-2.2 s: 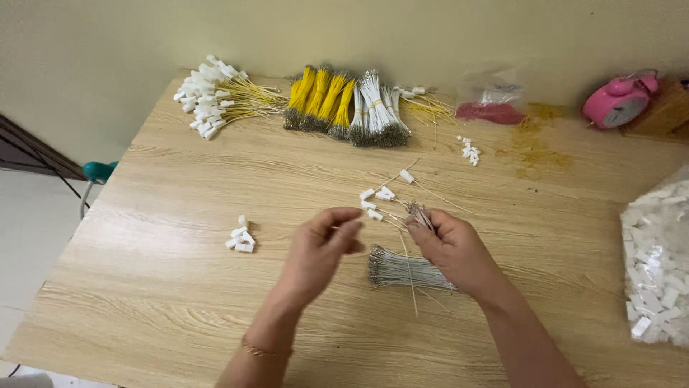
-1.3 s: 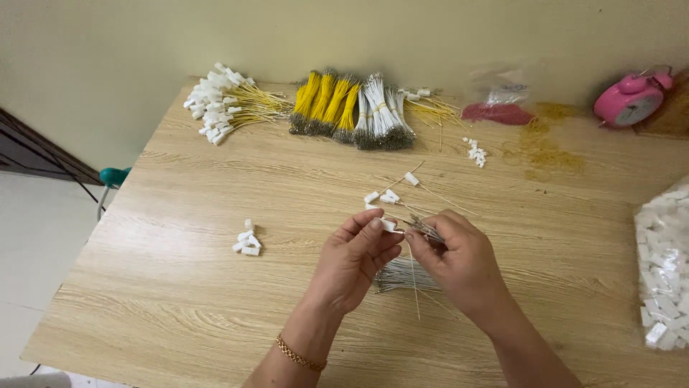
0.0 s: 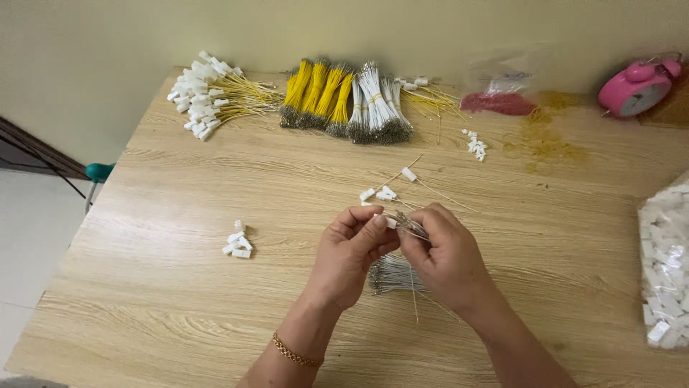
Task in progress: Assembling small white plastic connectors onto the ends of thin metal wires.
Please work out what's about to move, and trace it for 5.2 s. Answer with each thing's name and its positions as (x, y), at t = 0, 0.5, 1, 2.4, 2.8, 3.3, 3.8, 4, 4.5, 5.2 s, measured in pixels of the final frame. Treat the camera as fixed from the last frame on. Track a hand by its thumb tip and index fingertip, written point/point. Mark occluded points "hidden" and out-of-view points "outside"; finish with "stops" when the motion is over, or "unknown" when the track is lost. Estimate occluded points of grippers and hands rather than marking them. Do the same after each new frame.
small bunch of thin white wires: (412, 226) (429, 207) (411, 236) (419, 232) (422, 232) (417, 236) (420, 233) (414, 234) (414, 207) (421, 223)
white plastic connector: (390, 222) (391, 208) (397, 208) stops
white plastic connector: hidden hidden hidden (379, 222) (379, 226) (386, 233) (385, 233) (389, 235) (374, 219) (374, 219)
left hand: (376, 218)/(380, 211) (385, 205)/(385, 199) (383, 195)/(374, 180) (366, 220)/(375, 205) (371, 226)/(374, 206) (377, 233)/(379, 212) (377, 233)/(378, 216) (379, 233)/(382, 219) (304, 220)/(288, 198) (311, 233)/(307, 227)
right hand: (402, 235)/(405, 225) (421, 204)/(430, 225) (403, 246)/(420, 245) (404, 240)/(402, 234) (408, 238)/(415, 241) (408, 246)/(410, 235) (407, 242)/(410, 238) (404, 242)/(404, 234) (414, 214)/(415, 210) (412, 227)/(413, 227)

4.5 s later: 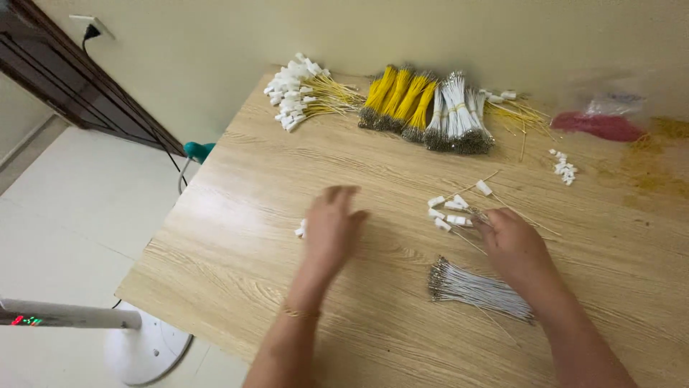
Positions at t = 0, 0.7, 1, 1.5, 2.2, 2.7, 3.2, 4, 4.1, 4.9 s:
small bunch of thin white wires: (481, 219) (490, 236) (472, 238) (470, 240) (493, 240) (485, 246) (478, 238) (552, 210) (526, 223) (479, 232)
white plastic connector: hidden hidden hidden (367, 221) (367, 221) (367, 221) (367, 221) (367, 221) (372, 223) (417, 234)
left hand: (368, 215)/(356, 192) (371, 230)/(369, 224) (398, 229)/(395, 221) (444, 235)/(449, 238) (438, 225)/(448, 231) (447, 229)/(454, 237) (448, 225)/(455, 233) (426, 218)/(418, 202) (388, 222)/(376, 206) (367, 220)/(367, 213)
right hand: (481, 226)/(481, 222) (481, 238)/(481, 239) (460, 245)/(457, 247) (465, 246)/(454, 244) (474, 245)/(469, 243) (470, 253)/(464, 244) (468, 243)/(469, 238) (539, 214)/(545, 211) (519, 223)/(520, 223) (471, 238)/(467, 231)

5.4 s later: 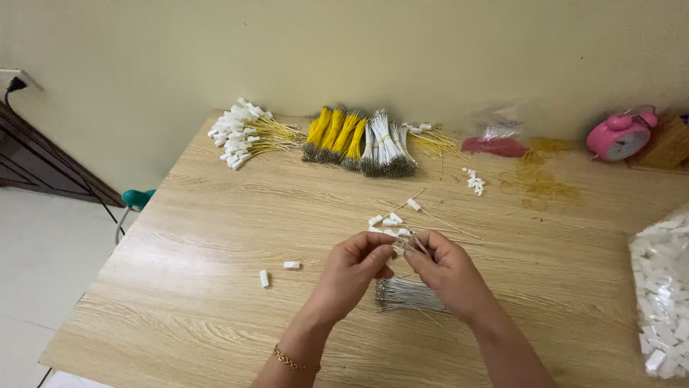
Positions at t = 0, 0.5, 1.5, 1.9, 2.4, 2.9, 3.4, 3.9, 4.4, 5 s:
small bunch of thin white wires: (416, 246) (423, 245) (421, 247) (412, 249) (423, 229) (425, 223) (436, 217) (469, 210) (432, 245) (431, 246)
left hand: (385, 247)/(392, 244) (387, 242)/(393, 246) (377, 237)/(384, 238) (380, 238)/(385, 240) (312, 259)/(309, 239) (333, 251)/(337, 241) (392, 234)/(394, 229) (384, 228)/(384, 213) (403, 250)/(411, 240) (401, 246)/(407, 248)
right hand: (408, 254)/(405, 251) (410, 251)/(406, 250) (410, 256)/(411, 250) (403, 254)/(406, 247) (418, 236)/(419, 245) (420, 231)/(418, 235) (435, 218)/(424, 224) (463, 210)/(459, 211) (417, 252)/(417, 251) (416, 254)/(415, 252)

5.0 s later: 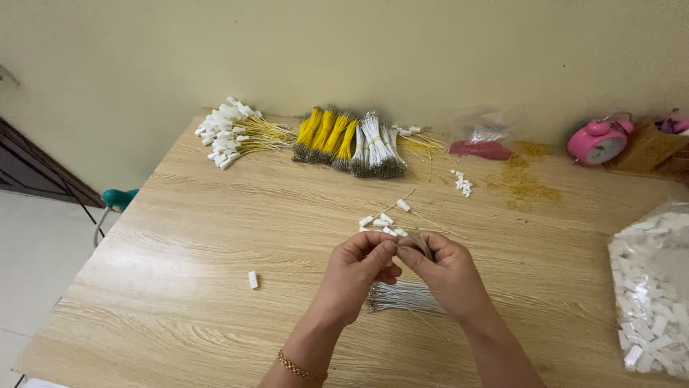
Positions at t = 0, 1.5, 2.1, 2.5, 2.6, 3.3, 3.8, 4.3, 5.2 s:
small bunch of thin white wires: (419, 244) (414, 245) (414, 224) (434, 218) (431, 222) (436, 242) (426, 245) (426, 246) (415, 239)
white plastic connector: (253, 279) (253, 279) hidden hidden hidden (388, 237) (388, 237) (390, 236) (397, 227)
left hand: (390, 243)/(396, 245) (382, 237)/(388, 242) (270, 265)/(257, 261) (323, 257)/(323, 245) (351, 250)/(352, 237) (379, 232)/(386, 223) (378, 232)/(384, 224) (380, 234)/(385, 225) (387, 233)/(391, 226)
right hand: (404, 251)/(403, 250) (404, 252)/(407, 247) (410, 230)/(418, 240) (428, 219)/(422, 218) (423, 229)/(419, 231) (418, 251)/(415, 250) (412, 252)/(413, 251) (413, 253)/(421, 252) (406, 240)/(410, 244)

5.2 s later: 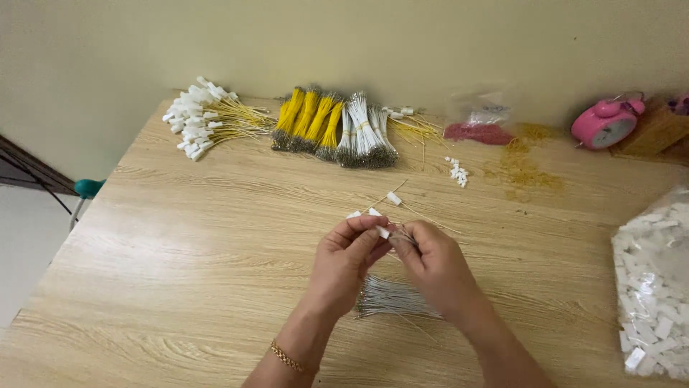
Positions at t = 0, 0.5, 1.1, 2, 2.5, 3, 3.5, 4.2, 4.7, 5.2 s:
small bunch of thin white wires: (405, 237) (422, 194) (399, 217) hidden hidden hidden hidden hidden hidden hidden
white connector with wires attached: (394, 198) (394, 198) (361, 202) hidden hidden hidden hidden hidden hidden hidden
clear plastic bag of white connectors: (653, 286) (653, 286) (653, 286) (653, 286) (653, 286) outside (626, 268) stops
handful of white plastic connectors: hidden hidden hidden hidden hidden hidden outside outside outside (468, 153)
left hand: (375, 231)/(379, 223) (360, 230)/(365, 216) (363, 202)/(359, 197) (376, 241)/(377, 211) unknown
right hand: (395, 239)/(400, 242) (414, 198)/(422, 197) (396, 230)/(399, 220) (391, 299)/(390, 292) (528, 250)/(533, 238) (617, 262)/(638, 250) outside outside outside (487, 139)/(483, 137)

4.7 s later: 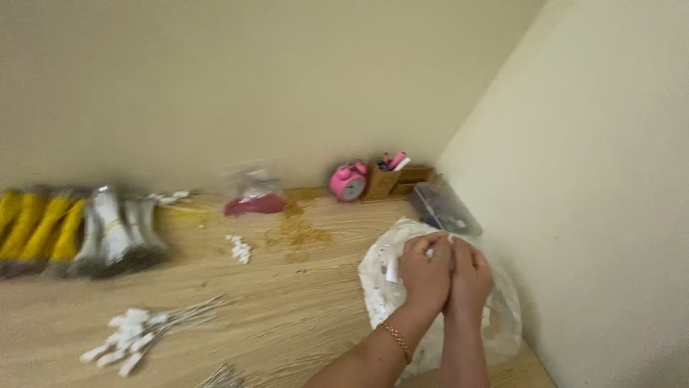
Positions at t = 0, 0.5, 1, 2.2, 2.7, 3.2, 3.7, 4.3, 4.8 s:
handful of white plastic connectors: (446, 253) (216, 242) outside outside stops
small bunch of thin white wires: hidden hidden hidden hidden hidden hidden (181, 362) (180, 326) (199, 325)
left hand: (444, 239)/(444, 239) (206, 236)/(213, 227) outside unknown
right hand: (458, 241)/(451, 242) (234, 225)/(235, 221) outside (64, 325)/(71, 307) (164, 329)/(165, 311) outside/(175, 370) (180, 375)/(192, 366) (178, 337)/(179, 333) (186, 343)/(188, 339)

